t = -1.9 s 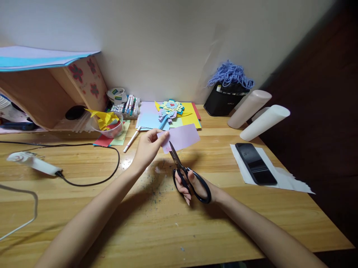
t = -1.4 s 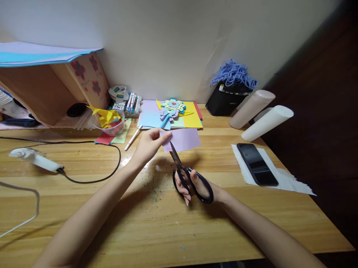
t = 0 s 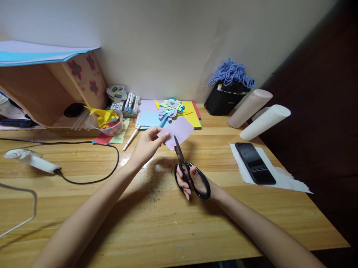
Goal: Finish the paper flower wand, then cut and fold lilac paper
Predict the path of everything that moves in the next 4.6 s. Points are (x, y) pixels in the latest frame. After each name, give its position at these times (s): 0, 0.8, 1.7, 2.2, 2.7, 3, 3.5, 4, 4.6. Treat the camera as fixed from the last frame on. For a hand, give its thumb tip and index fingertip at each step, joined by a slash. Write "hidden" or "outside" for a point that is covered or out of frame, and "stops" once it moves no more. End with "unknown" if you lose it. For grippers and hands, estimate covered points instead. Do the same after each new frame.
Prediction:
black scissors: (187, 170) (183, 172) (182, 172) (182, 174) (180, 178) (179, 181) (180, 178) (184, 171) (185, 172)
lilac paper sheet: (177, 132) (177, 138) (177, 141) (178, 147) (178, 156) (176, 162) (175, 158) (179, 151) (178, 152)
left hand: (171, 135)/(169, 136) (170, 135)/(168, 136) (171, 134)/(168, 138) (171, 137)/(166, 143) (173, 142)/(166, 148) (174, 147)/(165, 154) (170, 141)/(167, 148) stops
right hand: (194, 168)/(181, 177) (194, 172)/(180, 181) (192, 174)/(180, 182) (189, 177)/(179, 185) (187, 181)/(179, 190) (185, 185)/(180, 194) (187, 180)/(180, 189) (192, 171)/(180, 182) (193, 173)/(182, 182)

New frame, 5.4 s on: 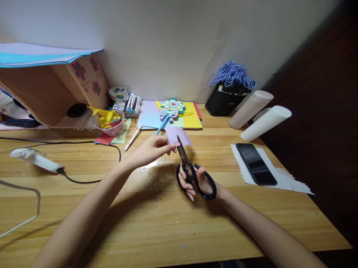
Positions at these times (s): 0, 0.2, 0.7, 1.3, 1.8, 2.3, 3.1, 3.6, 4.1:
lilac paper sheet: (178, 136) (177, 136) (177, 136) (188, 145) (189, 142) (184, 150) (173, 154) (172, 151) (171, 151)
left hand: (179, 146)/(176, 153) (180, 147)/(177, 153) (179, 145)/(176, 152) (173, 137)/(169, 149) (175, 140)/(170, 151) (174, 138)/(169, 147) (173, 134)/(167, 146) (174, 140)/(171, 149) (173, 140)/(170, 147)
right hand: (204, 169)/(185, 178) (203, 170)/(185, 178) (199, 170)/(184, 176) (196, 175)/(184, 179) (201, 174)/(183, 178) (200, 175)/(184, 180) (202, 171)/(185, 181) stops

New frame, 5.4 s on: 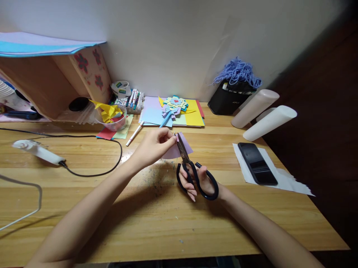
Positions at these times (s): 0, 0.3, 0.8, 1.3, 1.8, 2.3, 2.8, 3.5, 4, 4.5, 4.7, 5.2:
black scissors: (189, 167) (189, 167) (190, 167) (188, 170) (189, 170) (186, 174) (189, 171) (191, 168) (191, 168) (191, 167) (190, 167) (181, 158)
lilac paper sheet: (176, 147) (176, 147) (178, 147) (182, 149) (180, 149) (177, 152) (183, 132) (186, 133) (189, 138) (185, 134) (187, 137) (175, 131)
left hand: (177, 138)/(173, 145) (177, 138)/(173, 146) (179, 139)/(175, 147) (178, 138)/(173, 151) (175, 135)/(170, 141) (178, 139)/(176, 142) (176, 130)/(175, 134) (183, 136)/(178, 140) (184, 137)/(178, 139) (183, 137)/(178, 139) (182, 137)/(177, 137) (169, 126)/(163, 124)
right hand: (206, 168)/(185, 178) (203, 170)/(185, 177) (204, 171)/(185, 177) (199, 177)/(183, 178) (199, 176)/(184, 178) (194, 181)/(182, 182) (205, 176)/(185, 179) (209, 169)/(185, 178) (207, 171)/(185, 178) (205, 171)/(185, 176) (203, 171)/(185, 177) (189, 159)/(177, 167)

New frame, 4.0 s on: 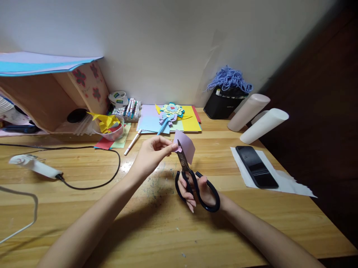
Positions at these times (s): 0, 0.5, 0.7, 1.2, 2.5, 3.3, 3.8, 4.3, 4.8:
black scissors: (189, 176) (189, 175) (188, 175) (179, 166) (167, 157) (167, 159) stops
lilac paper sheet: (185, 146) (181, 142) (183, 145) (171, 139) (153, 136) (156, 143) (151, 143) stops
left hand: (180, 146)/(174, 148) (179, 146)/(175, 148) (178, 145)/(173, 146) (165, 135)/(160, 133) (150, 129)/(150, 135) (148, 134)/(148, 138) (145, 132)/(147, 138) stops
right hand: (205, 179)/(184, 186) (202, 179)/(184, 185) (201, 179)/(184, 185) (186, 167)/(175, 175) (176, 159)/(166, 169) (177, 162)/(164, 172) (178, 165)/(166, 173) (181, 166)/(166, 176) (181, 166)/(166, 176)

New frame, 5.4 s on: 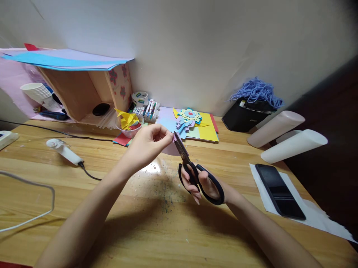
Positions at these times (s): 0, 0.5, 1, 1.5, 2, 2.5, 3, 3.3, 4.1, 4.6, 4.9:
lilac paper sheet: (173, 147) (172, 147) (184, 146) (186, 143) (181, 151) (179, 152) (176, 149) (175, 148) (171, 146) (175, 148) (174, 148)

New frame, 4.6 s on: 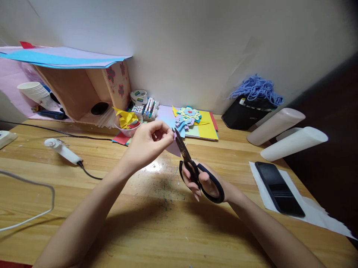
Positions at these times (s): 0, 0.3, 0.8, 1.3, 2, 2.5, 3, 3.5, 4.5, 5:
black scissors: (191, 166) (191, 166) (192, 166) (192, 165) (191, 168) (191, 168) (191, 168) (191, 169) (199, 155) (208, 162)
lilac paper sheet: (173, 147) (173, 146) (170, 146) (173, 144) (173, 147) (173, 148) (171, 149) (170, 149) (153, 189) (153, 189)
small lilac paper flower cutout: hidden hidden hidden hidden (172, 133) (172, 134) (171, 134) (169, 133) (169, 126) (181, 138)
left hand: (173, 136)/(172, 140) (173, 135)/(172, 140) (174, 128)/(171, 136) (178, 131)/(175, 139) (174, 133)/(168, 140) (173, 135)/(169, 141) (173, 134)/(168, 141) (171, 134)/(167, 141) (172, 127)/(171, 131) (185, 137)/(182, 145)
right hand: (207, 177)/(189, 178) (204, 176)/(188, 177) (206, 177)/(189, 178) (208, 174)/(189, 176) (209, 178)/(187, 180) (207, 179)/(187, 181) (204, 181)/(188, 181) (205, 182)/(189, 181) (195, 160)/(203, 162) (205, 150)/(205, 148)

